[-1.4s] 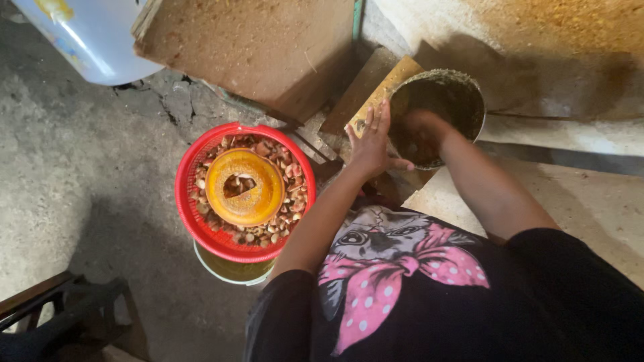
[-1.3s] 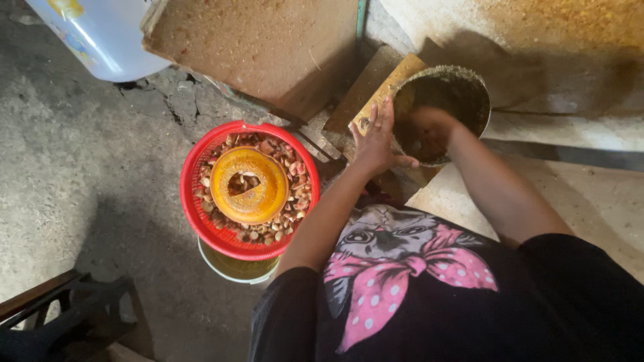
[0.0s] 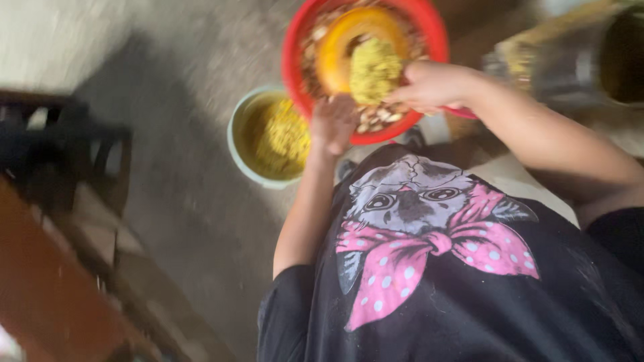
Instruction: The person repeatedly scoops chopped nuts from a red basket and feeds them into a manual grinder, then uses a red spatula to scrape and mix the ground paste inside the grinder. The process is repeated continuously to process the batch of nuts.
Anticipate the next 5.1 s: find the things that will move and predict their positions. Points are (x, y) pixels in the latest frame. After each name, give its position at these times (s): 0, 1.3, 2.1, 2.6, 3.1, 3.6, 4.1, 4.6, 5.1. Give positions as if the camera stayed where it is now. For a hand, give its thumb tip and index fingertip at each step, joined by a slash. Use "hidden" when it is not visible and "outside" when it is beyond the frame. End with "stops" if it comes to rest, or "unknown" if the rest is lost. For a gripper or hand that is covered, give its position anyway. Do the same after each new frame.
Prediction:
red plastic spatula: (404, 78) hidden hidden (565, 98) (576, 97) (589, 96) (604, 94) (641, 91) (393, 137)
left hand: (317, 97)/(341, 92) (445, 24)/(448, 21) (538, 103)/(563, 61) (542, 104)/(567, 58) (541, 101)/(568, 56) (557, 79)/(567, 53) (500, 72)/(497, 59) (418, 86)/(419, 81) (287, 131)/(303, 138)

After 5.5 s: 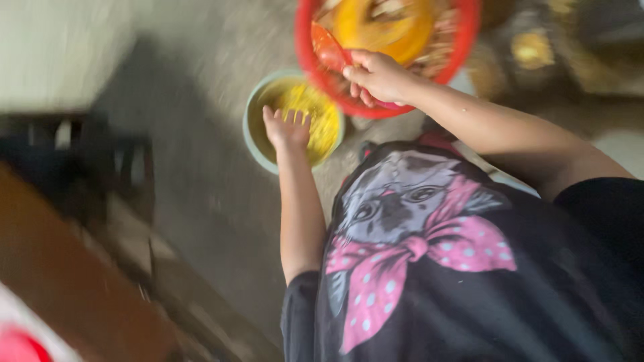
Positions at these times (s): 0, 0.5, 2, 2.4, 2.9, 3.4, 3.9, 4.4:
orange plastic funnel lid: (384, 22) (384, 22) (356, 4) (352, 5) (346, 10) (321, 21) (296, 22) (260, 37)
red plastic spatula: (340, 60) hidden (538, 26) (551, 28) (564, 15) outside (510, 32) (397, 70)
left hand: (264, 108)/(280, 111) (334, 26)/(314, 42) (309, 53)/(318, 48) (307, 50)/(315, 47) (304, 50)/(313, 48) (284, 47)/(292, 40) (259, 51)/(269, 34) (224, 81)/(234, 63)
right hand: (351, 73)/(346, 66) outside (562, 10)/(568, 10) (565, 4)/outside (539, 14)/(536, 13) (587, 10)/(574, 10) (513, 47)/(500, 44) (396, 80)/(393, 76)

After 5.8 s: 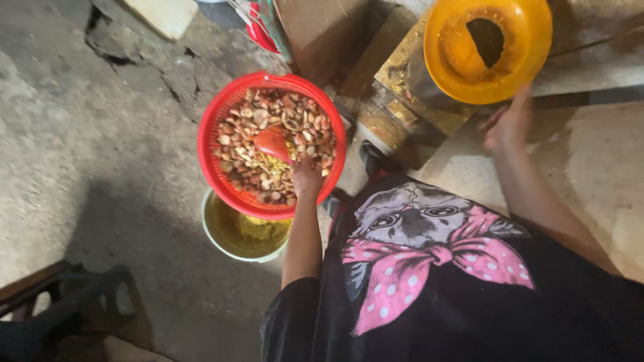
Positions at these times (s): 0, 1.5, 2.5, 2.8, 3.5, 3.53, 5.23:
red plastic spatula: (276, 146) (247, 158) stops
handful of chopped nuts with yellow paste: hidden (295, 164) (275, 165) (255, 167) (448, 38) (461, 35) hidden
left hand: (318, 167)/(308, 160) (330, 186)/(287, 159) (309, 177)/(282, 147) (284, 176)/(261, 149) (440, 80)/(445, 23) (456, 80)/(462, 17) (330, 147)/(323, 129)
right hand: (519, 98)/(513, 94) (336, 168)/(300, 138) (291, 147)/(299, 142) (275, 149)/(277, 148) (462, 29)/(456, 23) (478, 25)/(471, 18) unknown

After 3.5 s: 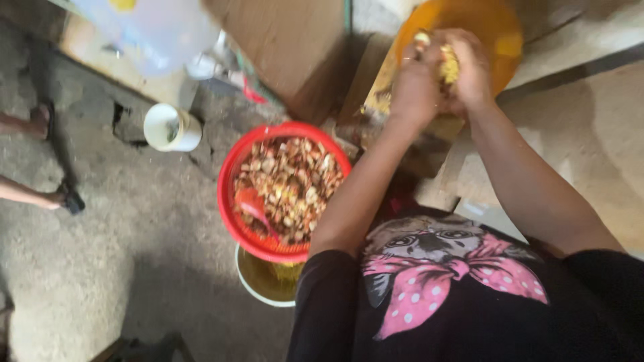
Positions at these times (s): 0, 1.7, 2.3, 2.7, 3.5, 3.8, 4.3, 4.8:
handful of chopped nuts with yellow paste: (441, 58) hidden hidden (433, 56) (433, 56) (445, 45) (432, 63) (426, 65)
left hand: (446, 93)/(437, 34) (335, 181)/(325, 165) (295, 215)/(284, 201) (283, 183)/(267, 171) (352, 131)/(342, 112) (429, 78)/(412, 27) (426, 90)/(402, 39) (420, 90)/(404, 40)

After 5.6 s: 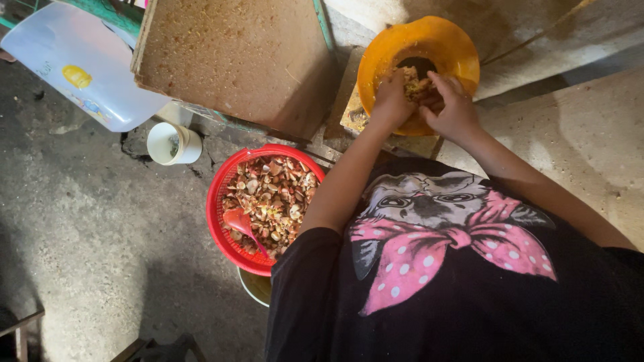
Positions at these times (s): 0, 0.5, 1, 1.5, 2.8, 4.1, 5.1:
handful of chopped nuts with yellow paste: (417, 84) (417, 78) (417, 88) (426, 98) hidden hidden hidden
handful of chopped nuts: hidden hidden hidden hidden (321, 222) (272, 204) (288, 165)
left hand: (414, 106)/(399, 69) (425, 96)/(416, 69) (412, 101)/(391, 72) (408, 80)/(410, 50) (325, 247)/(285, 220) (292, 225)/(256, 198) (306, 189)/(270, 152)
right hand: (424, 110)/(431, 72) (415, 101)/(423, 71) (427, 107)/(429, 80) (450, 89)/(440, 73) (333, 242)/(327, 189) (277, 191)/(277, 191) (290, 145)/(284, 148)

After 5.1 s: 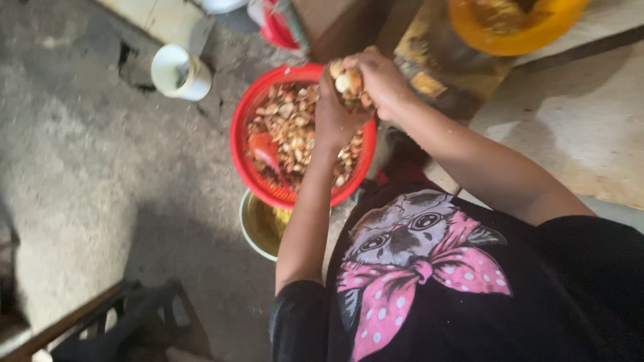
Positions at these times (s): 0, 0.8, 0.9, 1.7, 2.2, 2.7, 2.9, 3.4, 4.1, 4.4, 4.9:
handful of chopped nuts: (349, 83) (486, 8) (485, 7) (482, 4) outside (486, 13) (482, 12) (486, 2) (481, 15) (483, 14) (487, 6)
left hand: (370, 112)/(332, 65) (489, 45)/outside (486, 46)/outside (479, 41)/outside (475, 29)/outside (475, 19)/outside (478, 11)/outside (479, 5)/outside outside outside (464, 32)/outside
right hand: (354, 61)/(346, 64) outside outside (486, 9)/outside (487, 18)/outside (484, 43)/outside (482, 50)/outside (491, 26)/outside (475, 45)/outside (469, 44)/outside (482, 33)/outside

